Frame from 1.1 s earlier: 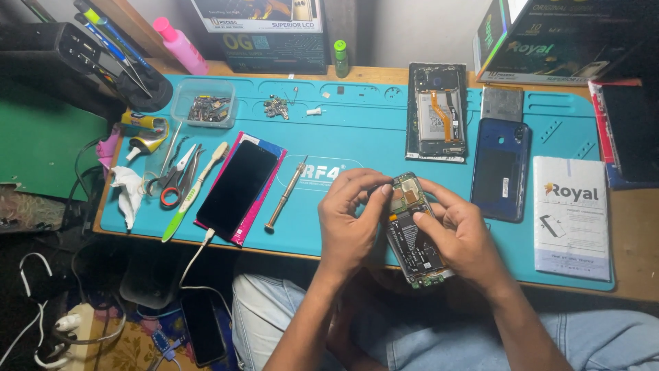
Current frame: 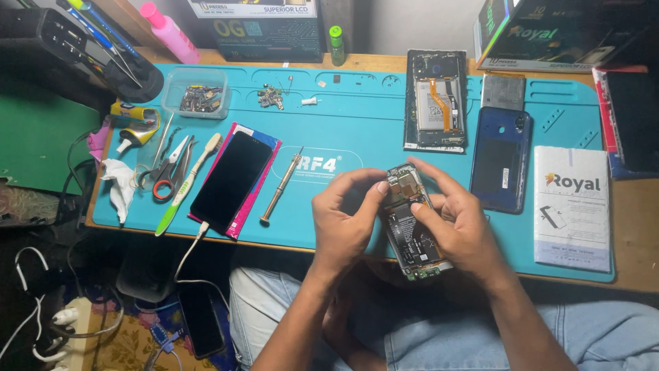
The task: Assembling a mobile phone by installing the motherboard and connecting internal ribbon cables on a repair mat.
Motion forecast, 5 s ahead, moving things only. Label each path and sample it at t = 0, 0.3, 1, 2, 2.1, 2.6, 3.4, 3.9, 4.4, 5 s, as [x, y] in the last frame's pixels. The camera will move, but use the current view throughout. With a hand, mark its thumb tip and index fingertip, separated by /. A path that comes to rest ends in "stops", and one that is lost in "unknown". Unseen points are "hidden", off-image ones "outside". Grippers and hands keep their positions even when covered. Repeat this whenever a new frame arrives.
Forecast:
right hand: [418, 208]/[410, 161] [421, 201]/[408, 166] [415, 210]/[408, 186] [407, 223]/[408, 149] [408, 222]/[408, 151] [416, 209]/[407, 157] [415, 205]/[411, 144] [412, 213]/[405, 175] [410, 203]/[403, 194] [411, 184]/[398, 186]

